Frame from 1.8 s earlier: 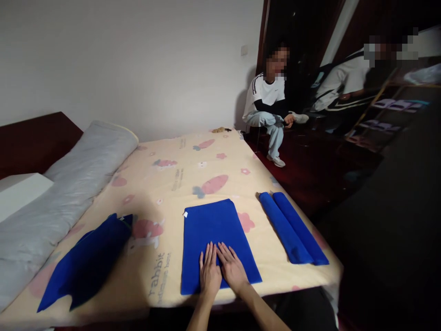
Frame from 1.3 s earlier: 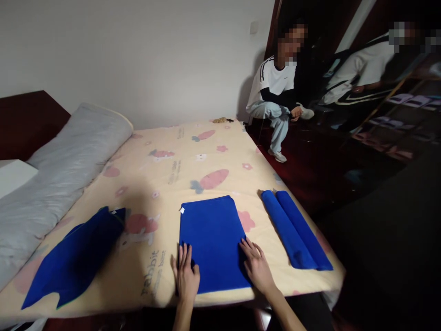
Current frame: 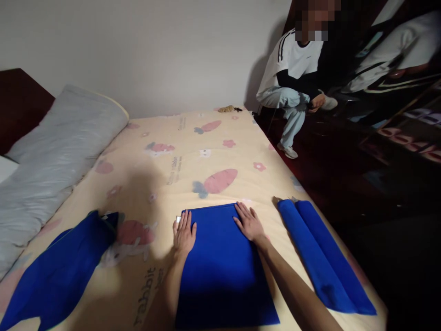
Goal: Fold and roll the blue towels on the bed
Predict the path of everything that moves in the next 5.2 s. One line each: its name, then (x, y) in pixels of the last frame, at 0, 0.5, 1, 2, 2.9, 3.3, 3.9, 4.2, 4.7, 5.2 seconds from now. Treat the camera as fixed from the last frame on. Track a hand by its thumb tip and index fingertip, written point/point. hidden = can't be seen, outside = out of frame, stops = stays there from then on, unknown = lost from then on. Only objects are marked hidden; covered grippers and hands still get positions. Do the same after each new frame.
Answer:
left hand: (195, 224)/(191, 211) (209, 221)/(210, 208) (193, 219)/(190, 206) (193, 222)/(189, 210) (191, 225)/(188, 212) (212, 243)/(212, 228) (211, 266)/(212, 248) (215, 278)/(214, 259) (188, 301)/(182, 279) (172, 313)/(173, 286)
right hand: (234, 219)/(233, 205) (215, 223)/(210, 211) (233, 215)/(233, 201) (237, 217)/(237, 203) (234, 219)/(237, 205) (220, 246)/(213, 231) (233, 261)/(226, 244) (232, 277)/(221, 262) (252, 289)/(248, 267) (267, 297)/(259, 273)

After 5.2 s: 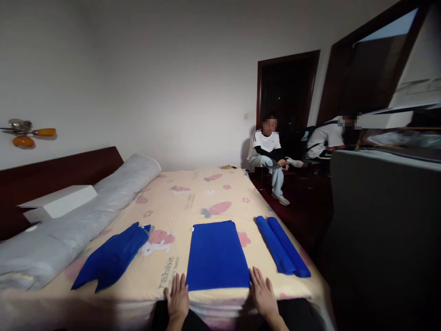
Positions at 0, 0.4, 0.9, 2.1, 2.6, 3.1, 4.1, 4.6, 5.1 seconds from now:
left hand: (183, 290)/(184, 275) (219, 291)/(220, 273) (219, 295)/(222, 285) (183, 291)/(189, 289) (182, 288)/(187, 287) (184, 282)/(185, 283) (193, 279)/(193, 280) (197, 277)/(193, 276) (200, 286)/(204, 278)
right hand: (252, 285)/(247, 271) (225, 285)/(219, 278) (230, 292)/(223, 283) (252, 284)/(248, 286) (253, 279)/(249, 283) (254, 278)/(249, 278) (254, 278)/(249, 275) (228, 297)/(219, 282) (207, 301)/(202, 282)

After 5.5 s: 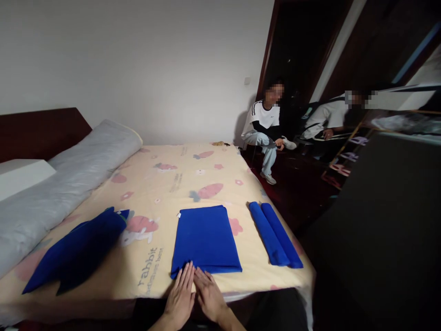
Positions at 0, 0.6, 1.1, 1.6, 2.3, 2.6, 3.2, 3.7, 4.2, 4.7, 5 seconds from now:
left hand: (189, 289)/(195, 268) (188, 289)/(194, 270) (190, 283)/(194, 268) (194, 280)/(200, 265) (176, 279)/(190, 268) (174, 275)/(182, 272) (171, 284)/(178, 279) (176, 275)/(187, 265) (199, 281)/(207, 273) (183, 275)/(186, 269) (184, 270)/(188, 263)
right hand: (200, 297)/(190, 272) (231, 283)/(225, 267) (240, 277)/(232, 268) (209, 282)/(199, 270) (235, 271)/(227, 263) (237, 266)/(233, 265) (239, 267)/(239, 269) (233, 276)/(221, 267) (216, 277)/(210, 273) (228, 261)/(226, 264) (230, 261)/(227, 259)

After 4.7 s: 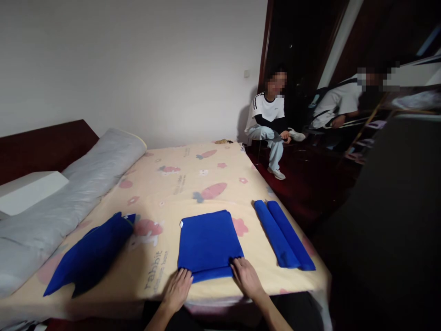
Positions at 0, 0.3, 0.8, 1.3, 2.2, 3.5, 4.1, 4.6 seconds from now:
left hand: (189, 278)/(192, 272) (189, 273)/(193, 265) (195, 268)/(197, 263) (202, 271)/(205, 257) (193, 255)/(194, 241) (184, 222)/(186, 222) (206, 237)/(207, 224) (203, 229)/(203, 219)
right hand: (233, 264)/(232, 266) (236, 263)/(232, 262) (227, 269)/(221, 262) (218, 269)/(212, 258) (220, 255)/(213, 245) (194, 260)/(187, 250) (210, 240)/(205, 231) (211, 236)/(208, 226)

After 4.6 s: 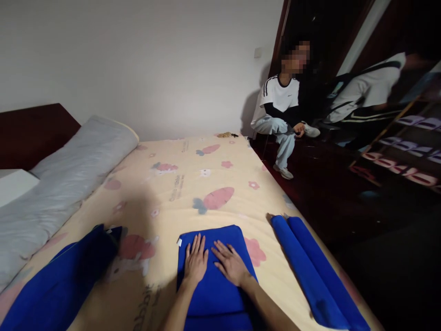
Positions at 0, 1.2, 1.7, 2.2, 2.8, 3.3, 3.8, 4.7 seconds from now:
blue towel with white tag: (215, 276) (214, 277) (214, 277) (214, 286) (216, 285) (215, 282) stops
left hand: (205, 251)/(206, 237) outside/(197, 312) (179, 326)/(195, 308) outside/(186, 326) (211, 329)/(219, 312) (208, 321)/(216, 310) (201, 312)/(208, 296) (179, 301)/(179, 282)
right hand: (216, 263)/(212, 247) (262, 323)/(245, 306) (261, 311)/(252, 305) (265, 319)/(258, 313) outside/(218, 321) (225, 329)/(218, 320) (230, 313)/(222, 299) (248, 286)/(246, 269)

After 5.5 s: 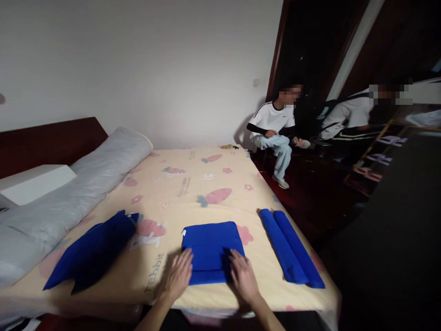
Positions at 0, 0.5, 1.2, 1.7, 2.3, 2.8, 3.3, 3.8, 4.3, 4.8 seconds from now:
left hand: (189, 268)/(194, 256) (192, 292)/(202, 277) (184, 278)/(194, 269) (199, 280)/(205, 267) (201, 268)/(206, 259) (196, 263)/(201, 252) (197, 256)/(199, 244) (187, 249)/(188, 240) (179, 239)/(182, 240) (179, 237)/(180, 238)
right hand: (234, 268)/(226, 258) (245, 294)/(230, 277) (238, 271)/(234, 268) (221, 282)/(215, 270) (217, 267)/(211, 256) (212, 261)/(207, 251) (220, 251)/(216, 243) (222, 246)/(220, 237) (210, 258)/(207, 246) (212, 260)/(207, 246)

